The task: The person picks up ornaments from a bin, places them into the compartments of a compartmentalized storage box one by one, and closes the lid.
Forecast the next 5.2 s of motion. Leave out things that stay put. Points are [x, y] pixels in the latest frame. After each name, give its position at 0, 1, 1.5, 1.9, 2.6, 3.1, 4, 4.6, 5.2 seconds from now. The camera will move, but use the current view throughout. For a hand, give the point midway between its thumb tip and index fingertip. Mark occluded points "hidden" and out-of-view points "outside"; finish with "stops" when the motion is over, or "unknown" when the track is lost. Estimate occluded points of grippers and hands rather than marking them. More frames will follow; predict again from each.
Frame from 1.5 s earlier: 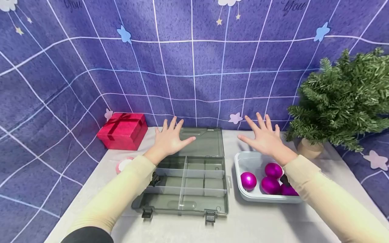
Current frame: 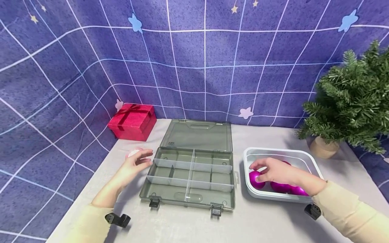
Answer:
magenta ornament ball: [257, 180] [251, 155] [206, 146] [180, 152] [171, 154] [170, 156] [164, 156] stops
right hand: [248, 175] [247, 154] [203, 143] [177, 148] [168, 150] [167, 153] [175, 147] [226, 136] [273, 154]

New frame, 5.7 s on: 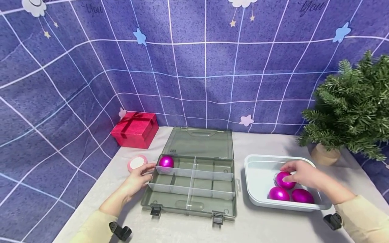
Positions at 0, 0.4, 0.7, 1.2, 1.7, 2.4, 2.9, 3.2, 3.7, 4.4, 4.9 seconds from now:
magenta ornament ball: [285, 180] [286, 178] [282, 164] [238, 153] [196, 145] [185, 158] [186, 165] [185, 165] stops
right hand: [279, 175] [279, 174] [275, 160] [233, 149] [192, 141] [180, 155] [182, 162] [183, 162] [184, 146] [237, 156] [268, 184]

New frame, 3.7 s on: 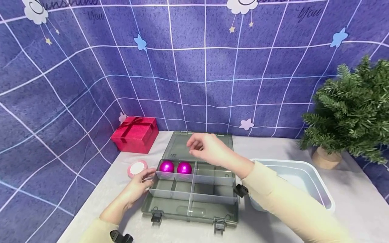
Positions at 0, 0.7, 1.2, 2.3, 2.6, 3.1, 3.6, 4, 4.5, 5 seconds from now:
magenta ornament ball: [282, 199] [282, 199] [282, 199] [277, 187] [264, 170] [221, 161] [209, 164] [210, 170] [203, 170] [203, 170]
right hand: [185, 150] [238, 161] [269, 189] [268, 185] [259, 166] [220, 157] [207, 161] [207, 168] [207, 163] [241, 151]

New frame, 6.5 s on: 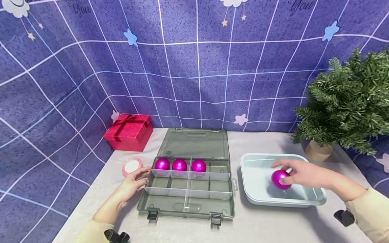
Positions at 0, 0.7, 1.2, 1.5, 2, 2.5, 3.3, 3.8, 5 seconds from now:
magenta ornament ball: [281, 179] [230, 158] [222, 163] [221, 165] [221, 167] stops
translucent gray storage box lid: [194, 144] [194, 144] [194, 144] [194, 144] [194, 144] [194, 144] [194, 144] [194, 143] [189, 135]
left hand: [145, 175] [145, 174] [145, 175] [145, 175] [146, 175] [144, 157] [153, 132] [156, 131] [141, 127]
right hand: [271, 176] [226, 154] [218, 160] [218, 162] [219, 164] [220, 135] [227, 129] [227, 132] [230, 126]

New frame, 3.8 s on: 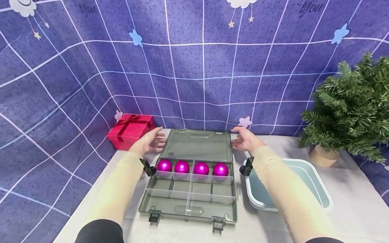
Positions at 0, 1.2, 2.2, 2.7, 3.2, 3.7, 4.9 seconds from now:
translucent gray storage box lid: [197, 145] [193, 137] [191, 160] [190, 181] [190, 189] stops
left hand: [159, 132] [144, 128] [132, 158] [130, 174] [137, 183] [140, 186] [208, 214]
right hand: [231, 134] [234, 129] [237, 163] [239, 188] [242, 209] [238, 215] [235, 207]

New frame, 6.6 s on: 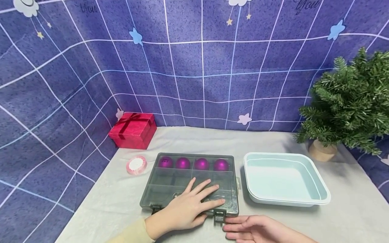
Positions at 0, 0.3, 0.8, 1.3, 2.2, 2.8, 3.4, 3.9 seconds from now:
right hand: [230, 223] [224, 223] [221, 225] [217, 209] [216, 203] stops

